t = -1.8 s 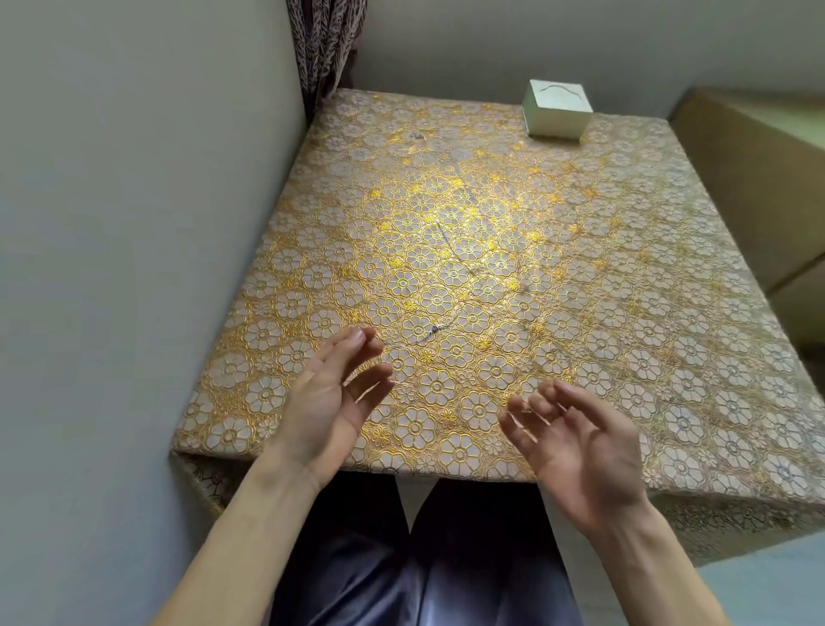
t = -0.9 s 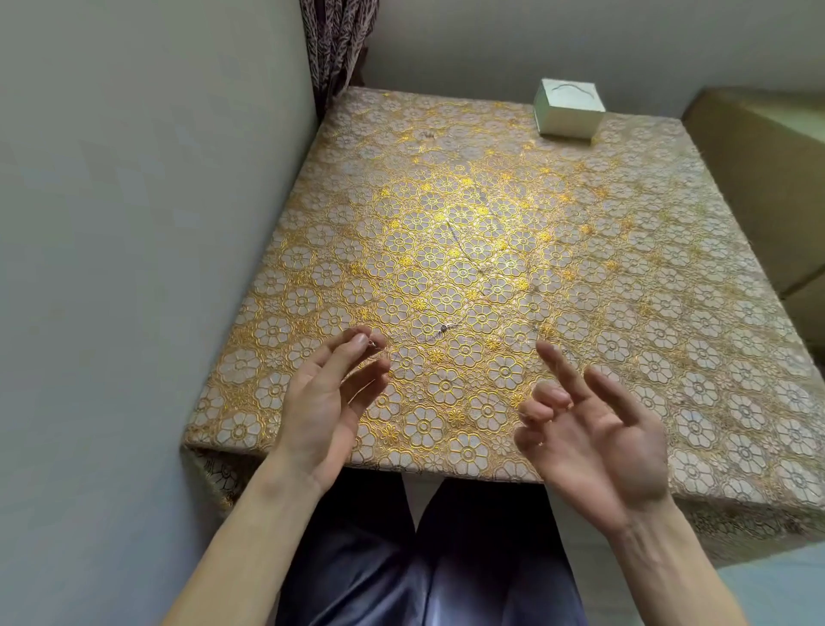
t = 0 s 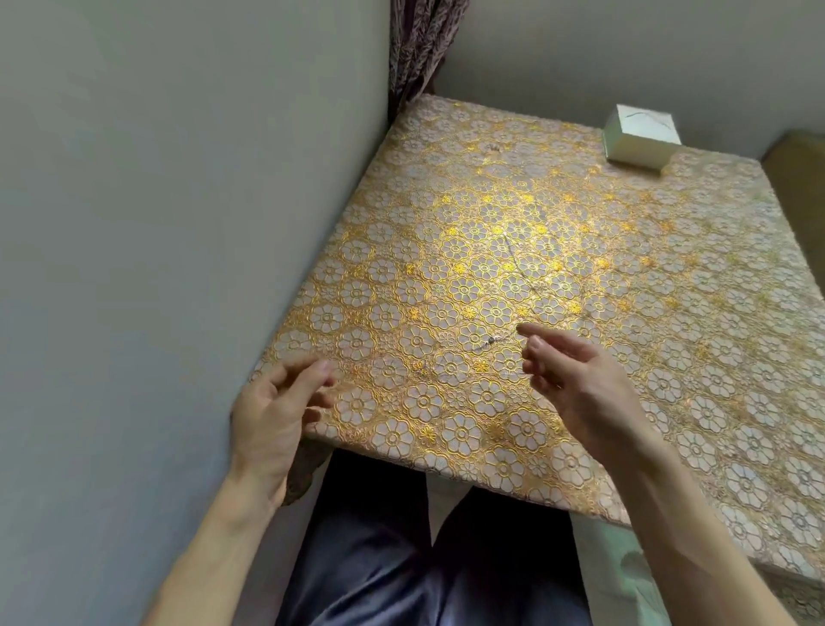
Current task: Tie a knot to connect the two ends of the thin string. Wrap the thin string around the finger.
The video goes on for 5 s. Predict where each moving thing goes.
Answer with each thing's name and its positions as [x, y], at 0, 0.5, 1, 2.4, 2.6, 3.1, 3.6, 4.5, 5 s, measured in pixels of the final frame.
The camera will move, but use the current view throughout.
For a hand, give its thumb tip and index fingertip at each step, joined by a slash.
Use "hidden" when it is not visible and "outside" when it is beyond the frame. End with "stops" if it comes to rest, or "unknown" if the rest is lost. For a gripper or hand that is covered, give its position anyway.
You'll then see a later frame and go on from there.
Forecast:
thin chain necklace: [425, 368] [352, 334] [333, 307] [296, 320] stops
thin chain necklace with dark pendant: [505, 332] [505, 332] [505, 332] [505, 332] [505, 332] [505, 332] [505, 332] [466, 372] [459, 409]
left hand: [324, 359]/[328, 360] [289, 393]/[283, 397] [278, 389]/[275, 398] [266, 394]/[261, 404] [267, 395]/[260, 402] [343, 370]/[333, 343] [438, 372]/[429, 367] [432, 443]/[434, 448] [449, 503]/[446, 503]
right hand: [531, 345]/[516, 332] [419, 266]/[416, 255] [360, 246]/[366, 244] [334, 245]/[334, 244] [340, 241]/[335, 241] [482, 375]/[470, 359] [492, 432]/[489, 412] [489, 418]/[488, 427] [458, 432]/[453, 440]

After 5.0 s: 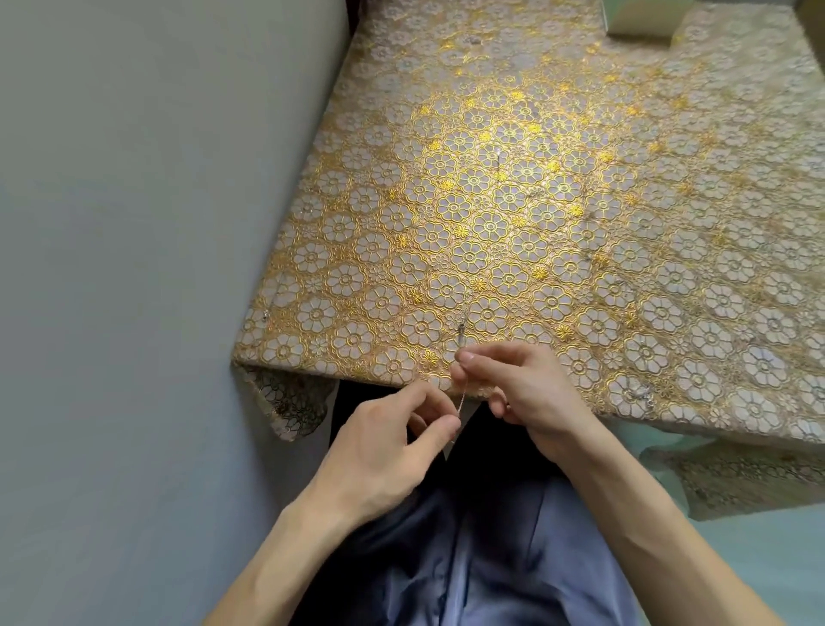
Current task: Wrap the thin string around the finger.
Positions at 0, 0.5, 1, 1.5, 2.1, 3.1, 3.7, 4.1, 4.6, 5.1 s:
thin chain necklace with dark pendant: [462, 333] [476, 334] [479, 304] [477, 320] [495, 344] [540, 257] [550, 248] [548, 257] [523, 236] [491, 278]
left hand: [455, 420]/[452, 421] [481, 348]/[482, 339] [466, 355]/[468, 344] [473, 319]/[480, 324] [491, 340]/[492, 308] [531, 250]/[534, 270] [541, 251]/[545, 258] [534, 251]/[538, 269] [478, 262]/[487, 281] [393, 324]/[409, 341]
right hand: [459, 353]/[456, 361] [478, 361]/[470, 364] [494, 267]/[499, 279] [488, 323]/[488, 331] [502, 339]/[507, 341] [561, 246]/[558, 257] [559, 237]/[561, 240] [547, 248]/[563, 265] [558, 201]/[563, 218] [589, 206]/[585, 223]

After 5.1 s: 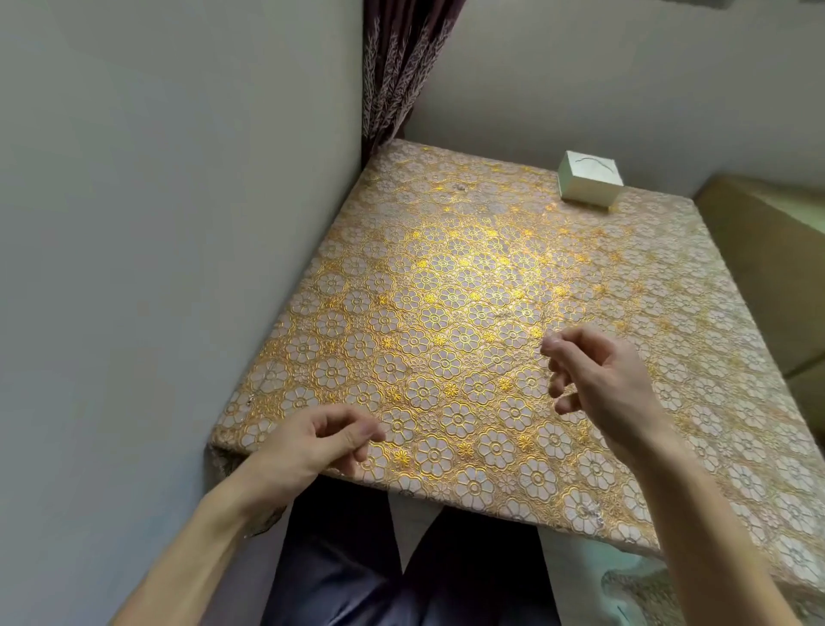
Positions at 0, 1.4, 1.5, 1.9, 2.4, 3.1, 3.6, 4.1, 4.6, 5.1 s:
thin chain necklace with dark pendant: [464, 391] [320, 350] [316, 349] [311, 351] [314, 368] stops
fine chain necklace with small charm: hidden hidden hidden hidden hidden [569, 438] [589, 506] [604, 499] [623, 429] [579, 338]
left hand: [376, 424]/[388, 441] [341, 284]/[339, 280] [344, 287]/[345, 283] [347, 294]/[346, 288] [345, 297]/[348, 294] [478, 427]/[468, 380] [476, 433]/[466, 386] [479, 433]/[468, 387] [488, 425]/[477, 386] [569, 354]/[562, 369]
right hand: [544, 341]/[541, 354] [293, 429]/[314, 437] [283, 427]/[305, 432] [279, 417]/[300, 426] [303, 431]/[314, 423] [585, 501]/[587, 480] [593, 517]/[603, 523] [608, 496]/[614, 508] [631, 415]/[632, 410] [597, 321]/[600, 320]

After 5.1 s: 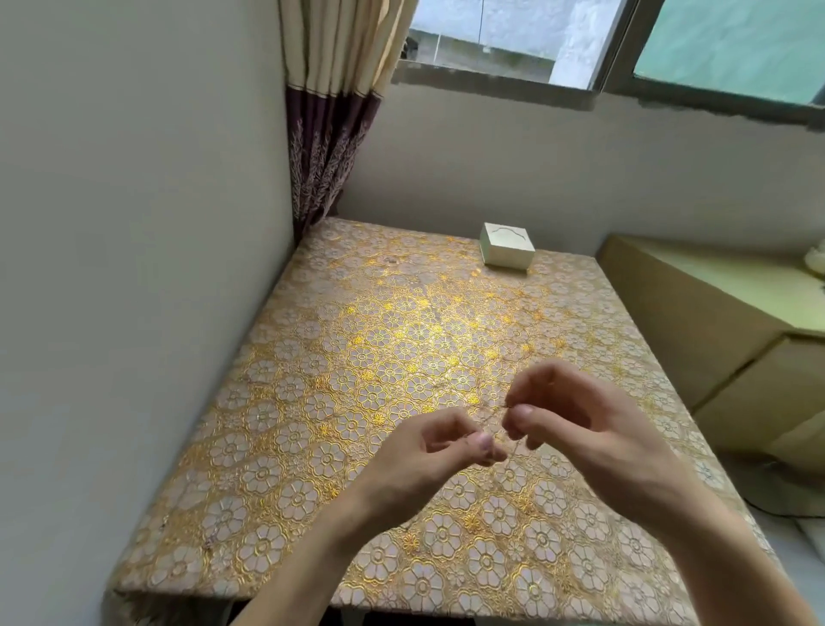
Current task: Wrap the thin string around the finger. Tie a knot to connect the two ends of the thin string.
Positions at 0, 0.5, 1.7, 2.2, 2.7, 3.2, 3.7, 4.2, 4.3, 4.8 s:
fine chain necklace with small charm: [496, 419] [471, 423] [464, 542] [423, 558] [419, 565] [422, 570] [422, 569] [420, 575] stops
left hand: [490, 436]/[487, 450] [445, 458]/[443, 502] [392, 543]/[409, 554] [382, 541]/[399, 543] [404, 570]/[406, 541] [418, 568]/[414, 566] [418, 569]/[415, 573] [415, 574]/[414, 580] [417, 578]/[414, 582] [419, 582]/[415, 583]
right hand: [505, 408]/[506, 408] [503, 402]/[494, 392] [498, 543]/[504, 523] [432, 568]/[432, 566] [430, 576]/[428, 574] [433, 577]/[427, 576] [433, 578]/[434, 576] [428, 581]/[431, 579] [428, 580]/[430, 577] [426, 588]/[425, 589]

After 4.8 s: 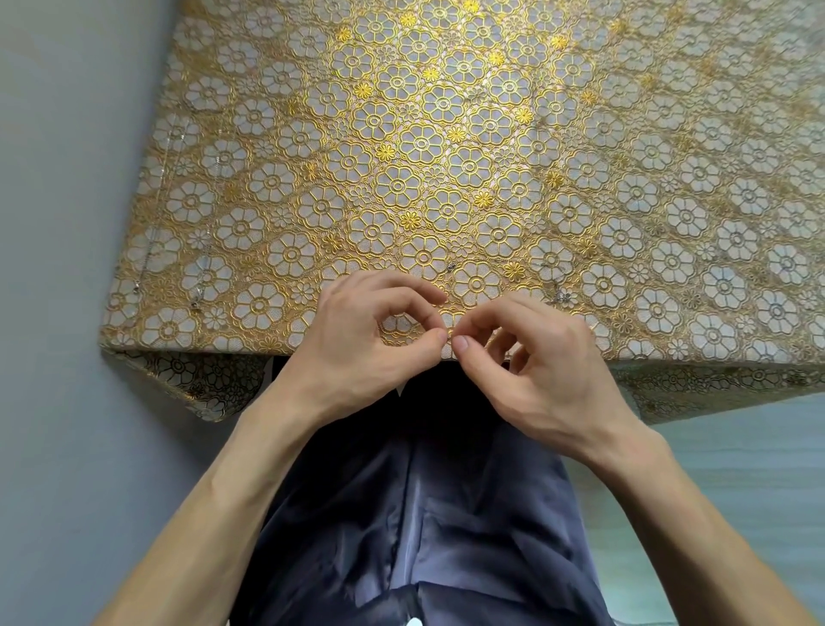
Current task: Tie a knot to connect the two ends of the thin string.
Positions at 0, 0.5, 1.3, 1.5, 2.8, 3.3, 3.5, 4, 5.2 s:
left hand: [449, 333]/[444, 334] [452, 337]/[449, 341] [445, 331]/[435, 315] [445, 345]/[439, 337] [441, 337]/[436, 340] [446, 342]/[439, 344] [447, 340]/[439, 342] [445, 337]/[443, 334] [442, 329]/[438, 329]
right hand: [458, 339]/[458, 339] [458, 343]/[461, 342] [461, 342]/[466, 342] [460, 342]/[464, 339] [465, 340]/[463, 343] [461, 349]/[463, 350] [462, 344]/[464, 346] [470, 332]/[473, 331] [463, 331]/[467, 333]

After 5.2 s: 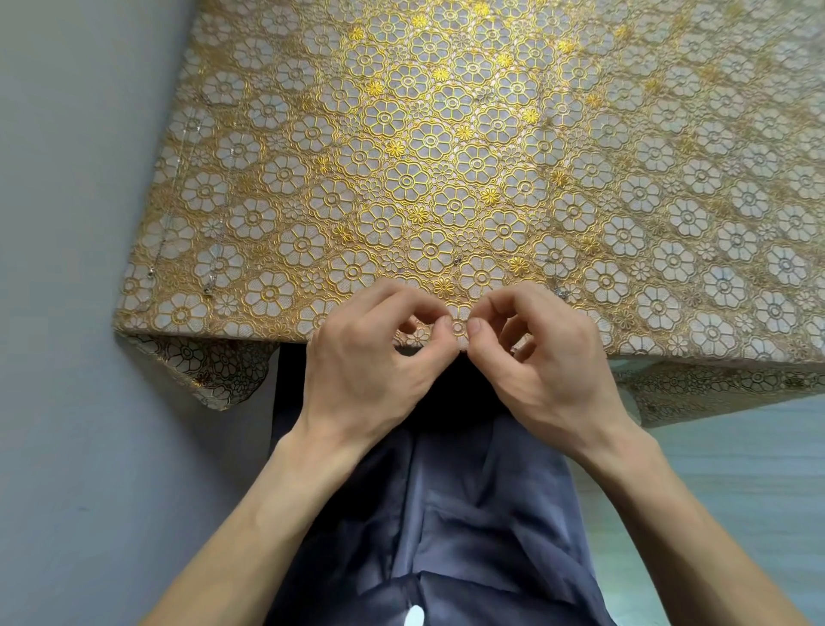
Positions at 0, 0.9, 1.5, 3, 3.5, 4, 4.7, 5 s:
fine chain necklace with small charm: [460, 320] [462, 331] [464, 339] [462, 338] [465, 340] [462, 344] [465, 327] [477, 334]
left hand: [448, 317]/[445, 317] [458, 331]/[448, 332] [453, 336]/[447, 337] [452, 334]/[447, 330] [453, 338]/[449, 332] [451, 339]/[448, 337] [438, 318]/[436, 318] [466, 341]/[464, 340]
right hand: [468, 320]/[473, 322] [466, 334]/[470, 337] [469, 341]/[471, 343] [466, 341]/[471, 348] [469, 342]/[471, 348] [467, 346]/[469, 346] [478, 332]/[483, 341] [484, 325]/[486, 333]

